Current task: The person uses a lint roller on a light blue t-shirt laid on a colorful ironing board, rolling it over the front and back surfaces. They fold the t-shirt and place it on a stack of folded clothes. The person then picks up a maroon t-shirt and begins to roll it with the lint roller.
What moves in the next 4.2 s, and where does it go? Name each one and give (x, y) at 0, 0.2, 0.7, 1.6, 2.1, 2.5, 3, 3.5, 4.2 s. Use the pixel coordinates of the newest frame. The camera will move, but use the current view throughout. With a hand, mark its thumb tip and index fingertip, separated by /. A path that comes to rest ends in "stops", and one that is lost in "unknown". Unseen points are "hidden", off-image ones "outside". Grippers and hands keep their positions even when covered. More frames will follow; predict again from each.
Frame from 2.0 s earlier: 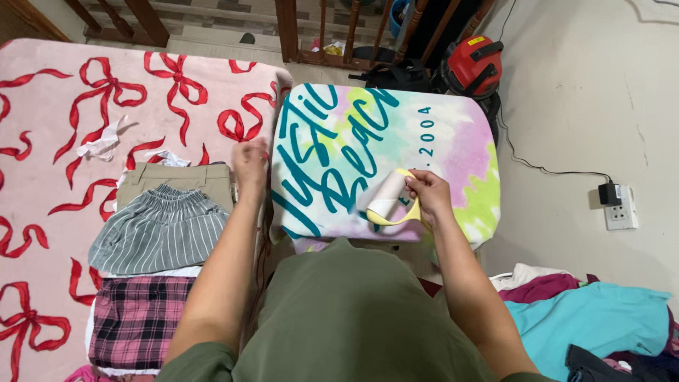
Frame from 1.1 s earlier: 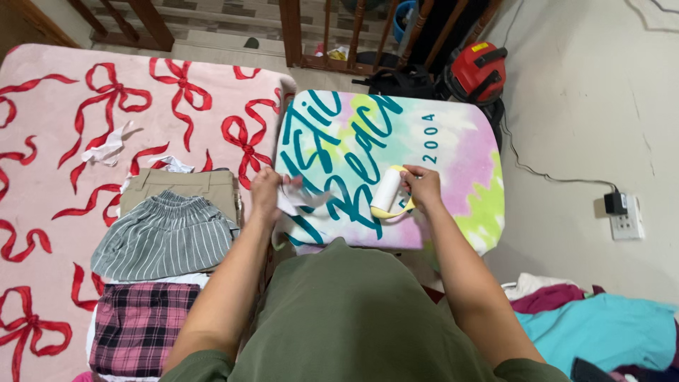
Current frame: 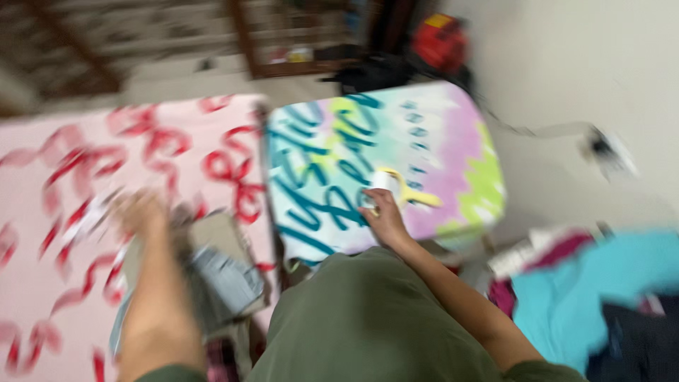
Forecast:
light blue t-shirt: (589, 281) (589, 281) (589, 281) (625, 278) outside (667, 315) (495, 259) (346, 211) (303, 212)
left hand: (157, 187)/(147, 191) (154, 186)/(151, 178) (432, 218)/(427, 217) (532, 295)/(509, 265) outside (561, 233)/(559, 220) (484, 272)/(487, 231) (272, 184)/(287, 175) (261, 218)/(255, 206)
right hand: (360, 209)/(364, 191) (380, 213)/(386, 195) (504, 262)/(508, 258) (561, 285)/(559, 283) outside outside (500, 200)/(487, 194) (406, 206)/(405, 189) (385, 199)/(376, 193)

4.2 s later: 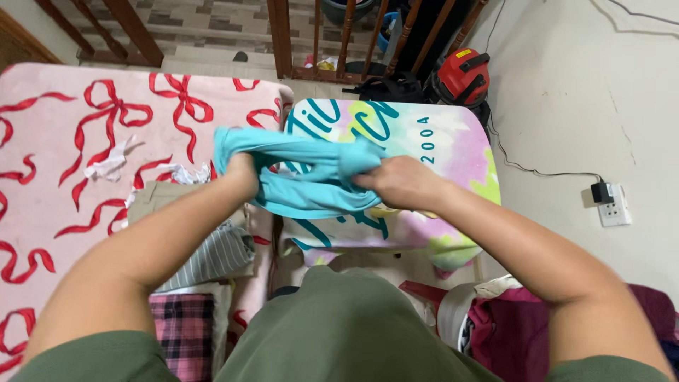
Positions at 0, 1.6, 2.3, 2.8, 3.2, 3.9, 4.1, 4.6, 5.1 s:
yellow lint roller: (403, 180) (403, 180) (403, 180) (412, 184) (424, 181) (466, 154) stops
light blue t-shirt: (302, 180) (394, 160) (389, 9) (342, 149) (344, 152) (377, 124) (407, 132) (471, 137) (378, 93)
left hand: (263, 188)/(261, 176) (303, 98)/(306, 85) (253, 3)/outside (261, 186)/(263, 179) (255, 194)/(256, 184) (387, 181)/(392, 166) (403, 174)/(391, 144) (349, 127)/(345, 126) (301, 98)/(295, 105)
right hand: (380, 185)/(373, 178) (510, 135)/(506, 134) (552, 31)/(552, 27) (423, 194)/(417, 191) (441, 183)/(438, 179) (396, 213)/(406, 177) (441, 147)/(444, 127) (584, 51)/(574, 55) (502, 121)/(497, 108)

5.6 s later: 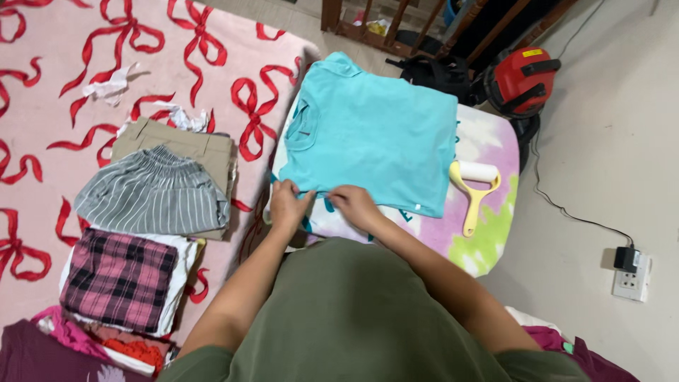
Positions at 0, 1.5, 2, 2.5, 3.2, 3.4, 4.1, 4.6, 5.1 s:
yellow lint roller: (475, 184) (475, 184) (475, 184) (475, 184) (475, 184) (475, 184) (475, 184) (499, 188) (545, 209)
light blue t-shirt: (371, 140) (372, 139) (373, 140) (363, 139) (371, 145) (364, 92) (387, 160) stops
left hand: (310, 195)/(293, 193) (304, 183)/(295, 186) (292, 197)/(284, 183) (262, 214)/(262, 203) (279, 163)/(278, 153) (257, 49)/(255, 40) (278, 235)/(289, 228) (307, 176)/(295, 176) (312, 189)/(302, 188)
right hand: (338, 197)/(334, 193) (326, 188)/(326, 183) (331, 195)/(332, 191) (379, 207)/(378, 198) (431, 198)/(432, 194) (490, 126)/(494, 114) (466, 230)/(468, 222) (491, 197)/(489, 197) (513, 211)/(514, 216)

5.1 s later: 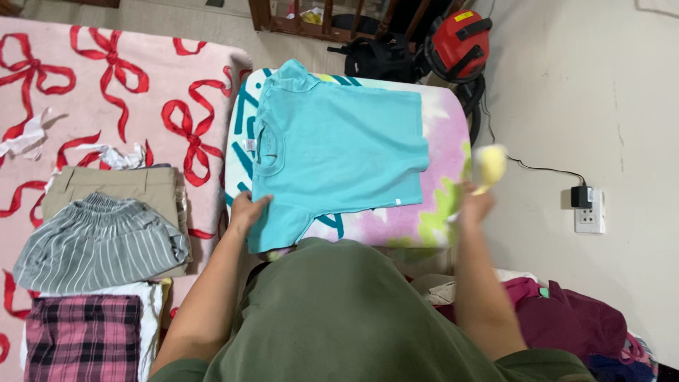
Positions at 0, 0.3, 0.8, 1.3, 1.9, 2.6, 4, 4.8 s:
yellow lint roller: (487, 170) (414, 182) (544, 26) (412, 197) (303, 191) (378, 193) (373, 181) (317, 180)
light blue t-shirt: (334, 151) (339, 155) (340, 61) (340, 155) (342, 157) (332, 159) (340, 156) (339, 152)
left hand: (269, 198)/(260, 198) (275, 188)/(279, 189) (224, 31)/(233, 25) (257, 196)/(245, 193) (263, 208)/(260, 179) (266, 208)/(258, 178) (269, 201)/(261, 169) (267, 205)/(260, 171)
right hand: (464, 178)/(467, 182) (411, 203)/(421, 198) (492, 79)/(501, 69) (420, 214)/(430, 207) (322, 198)/(318, 172) (392, 198)/(391, 177) (390, 187)/(383, 166) (339, 183)/(330, 163)

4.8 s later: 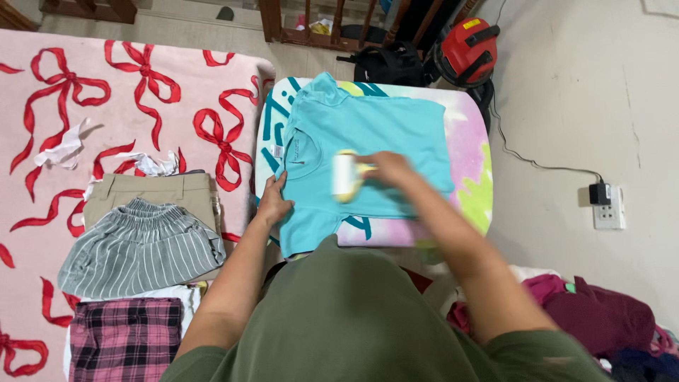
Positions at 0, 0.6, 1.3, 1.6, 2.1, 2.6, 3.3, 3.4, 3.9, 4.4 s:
yellow lint roller: (349, 175) (434, 153) (476, 140) (368, 116) (452, 122) (333, 124) (430, 119) (372, 135) (436, 166) (310, 206)
light blue t-shirt: (361, 149) (361, 157) (362, 157) (361, 159) (361, 156) (361, 167) (359, 167) (359, 169) (361, 164) (367, 163)
left hand: (292, 204)/(283, 171) (297, 187)/(291, 165) (304, 164)/(283, 122) (309, 121)/(285, 114) (299, 136)/(281, 118) (320, 153)/(299, 124) (310, 161)/(290, 132) (309, 164)/(295, 137) (297, 179)/(296, 170) (286, 210)/(270, 205)
right hand: (365, 179)/(355, 159) (444, 159)/(447, 142) (479, 138)/(478, 126) (381, 119)/(375, 101) (463, 122)/(458, 105) (349, 124)/(340, 106) (437, 121)/(438, 108) (387, 137)/(383, 122) (446, 169)/(442, 148) (327, 209)/(317, 188)

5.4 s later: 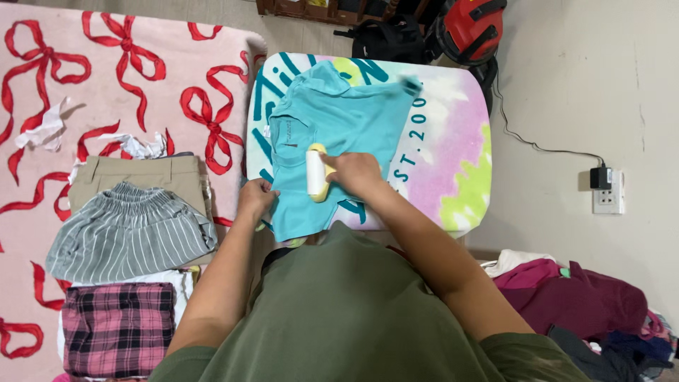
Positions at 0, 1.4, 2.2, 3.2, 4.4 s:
yellow lint roller: (319, 173) (494, 184) (429, 187) (441, 131) (363, 154)
light blue t-shirt: (339, 138) (358, 147) (369, 137) (344, 140) (368, 129)
left hand: (279, 193)/(270, 192) (274, 185)/(269, 185) (286, 166)/(288, 158) (263, 162)/(241, 167) (330, 162)/(324, 157)
right hand: (336, 180)/(332, 156) (497, 193)/(514, 170) (452, 198)/(455, 187) (450, 152)/(452, 149) (364, 182)/(368, 178)

